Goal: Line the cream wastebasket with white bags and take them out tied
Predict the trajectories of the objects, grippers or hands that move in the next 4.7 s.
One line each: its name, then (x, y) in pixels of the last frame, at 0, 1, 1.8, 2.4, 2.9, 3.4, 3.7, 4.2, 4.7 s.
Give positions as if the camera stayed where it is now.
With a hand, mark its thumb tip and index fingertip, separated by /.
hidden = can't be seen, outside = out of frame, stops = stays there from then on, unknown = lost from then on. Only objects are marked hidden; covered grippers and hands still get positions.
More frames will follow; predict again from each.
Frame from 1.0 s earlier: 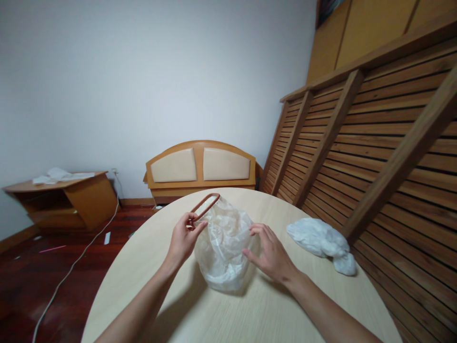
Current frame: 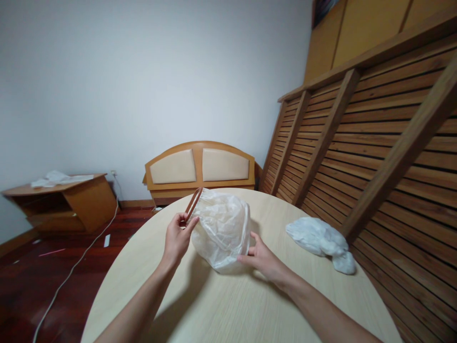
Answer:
cream wastebasket: (220, 222) (221, 217) (228, 239) (232, 247) (234, 250) (234, 244) (238, 239) (246, 220) (269, 197)
brown wastebasket rim ring: (193, 205) (199, 207) (223, 218) (231, 227) (234, 229) (233, 224) (238, 218) (250, 199) (277, 180)
white plastic bag: (222, 233) (230, 221) (239, 271) (237, 287) (236, 295) (242, 286) (242, 270) (242, 237) (267, 205)
left hand: (199, 216)/(191, 220) (205, 219)/(194, 223) (216, 238)/(209, 234) (221, 254)/(213, 238) (226, 258)/(213, 216) (233, 254)/(210, 222) unknown
right hand: (237, 255)/(243, 230) (263, 228)/(255, 228) (250, 243)/(254, 216) (250, 251)/(256, 222) (245, 271)/(260, 215) (250, 243)/(245, 226) (256, 235)/(245, 222) (254, 210)/(249, 205) (272, 186)/(270, 182)

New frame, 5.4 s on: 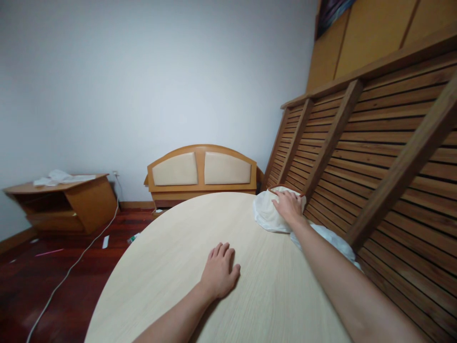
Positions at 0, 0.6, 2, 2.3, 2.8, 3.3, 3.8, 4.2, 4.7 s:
cream wastebasket: (276, 207) (283, 207) (277, 208) (267, 216) (243, 254) (249, 267) (249, 268) (249, 267) (230, 248)
brown wastebasket rim ring: (283, 192) (286, 192) (285, 194) (270, 199) (244, 234) (247, 241) (245, 244) (244, 244) (240, 241)
white plastic bag: (271, 214) (278, 213) (272, 214) (268, 223) (240, 278) (255, 298) (258, 301) (257, 301) (232, 279)
left hand: (238, 266)/(235, 252) (236, 269)/(237, 251) (236, 268)/(238, 252) (233, 257)/(230, 236) (240, 268)/(212, 222) (252, 284)/(228, 227) (255, 282)/(232, 229) (251, 280)/(231, 228) (235, 267)/(225, 220)
right hand: (276, 199)/(275, 192) (243, 264)/(241, 247) (284, 203)/(282, 198) (271, 208)/(268, 207) (256, 259)/(258, 253) (238, 272)/(228, 222) (238, 270)/(224, 230) (242, 270)/(227, 226) (242, 273)/(229, 213)

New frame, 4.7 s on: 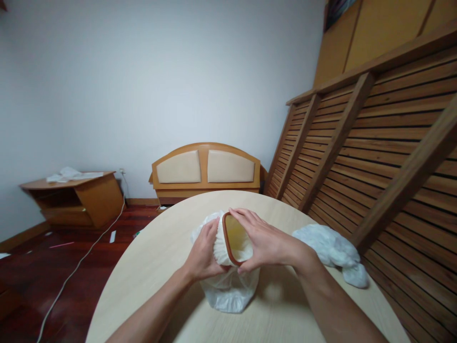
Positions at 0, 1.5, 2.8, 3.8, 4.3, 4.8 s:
cream wastebasket: (227, 246) (217, 232) stops
brown wastebasket rim ring: (237, 239) (271, 253) (274, 260) stops
white plastic bag: (228, 276) (220, 244) (219, 217) (218, 212) (228, 237) (227, 230)
left hand: (233, 265)/(223, 218) (215, 235)/(194, 210) (201, 228)/(204, 222) (192, 218)/(196, 217) (207, 240)/(211, 238) (211, 247)/(215, 246)
right hand: (239, 271)/(228, 211) (259, 262)/(262, 234) (240, 213)/(238, 216) (241, 210)/(245, 213) (240, 212)/(246, 221) (234, 213)/(232, 209)

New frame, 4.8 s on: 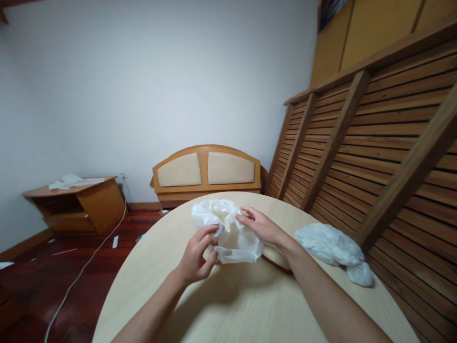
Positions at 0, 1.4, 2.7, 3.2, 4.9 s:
cream wastebasket: (221, 236) (214, 243) (220, 237) (212, 235) hidden
white plastic bag: (228, 232) (237, 222) (256, 245) (258, 231) (237, 261)
left hand: (213, 249)/(217, 248) (216, 237)/(202, 216) (224, 242)/(229, 240) (212, 233)/(213, 230) (219, 240)/(227, 234)
right hand: (235, 215)/(233, 210) (251, 195)/(247, 202) (252, 218)/(244, 208) (296, 181)/(298, 180) (234, 281)/(227, 197)

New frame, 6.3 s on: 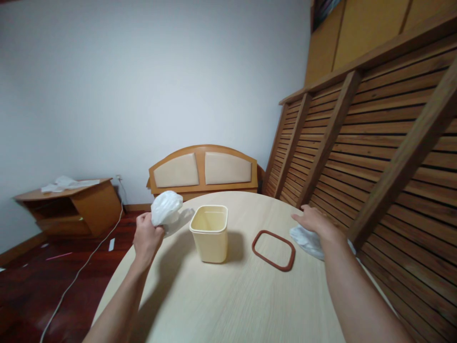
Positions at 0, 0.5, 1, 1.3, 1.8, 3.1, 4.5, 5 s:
white plastic bag: (168, 210) (178, 230) (166, 238) stops
white plastic bag: (292, 235) (277, 231) (269, 230) (265, 219) (243, 285) (232, 285) (227, 286) (226, 266)
left hand: (158, 226)/(158, 216) (179, 227)/(176, 215) (200, 228)/(203, 215) (205, 234)/(208, 223) (236, 257)/(233, 243) (226, 245)/(219, 251) (225, 241)/(218, 247) (218, 239)/(216, 232)

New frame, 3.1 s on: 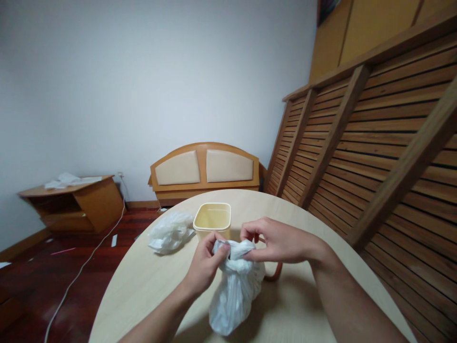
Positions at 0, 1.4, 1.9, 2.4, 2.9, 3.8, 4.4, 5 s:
white plastic bag: (236, 284) (231, 284) (232, 265) (239, 275) (253, 284) (239, 248) (257, 290) (240, 283)
left hand: (231, 243)/(223, 249) (229, 239)/(222, 245) (223, 237)/(220, 229) (220, 221)/(214, 228) (236, 229)/(230, 217) (163, 202)/(163, 192) (232, 276)/(232, 250) (238, 282)/(242, 266)
right hand: (245, 260)/(248, 253) (244, 221)/(252, 235) (230, 240)/(231, 185) (240, 215)/(245, 174) (245, 237)/(249, 205) (308, 172)/(314, 154) (275, 330)/(260, 276) (261, 295)/(254, 278)

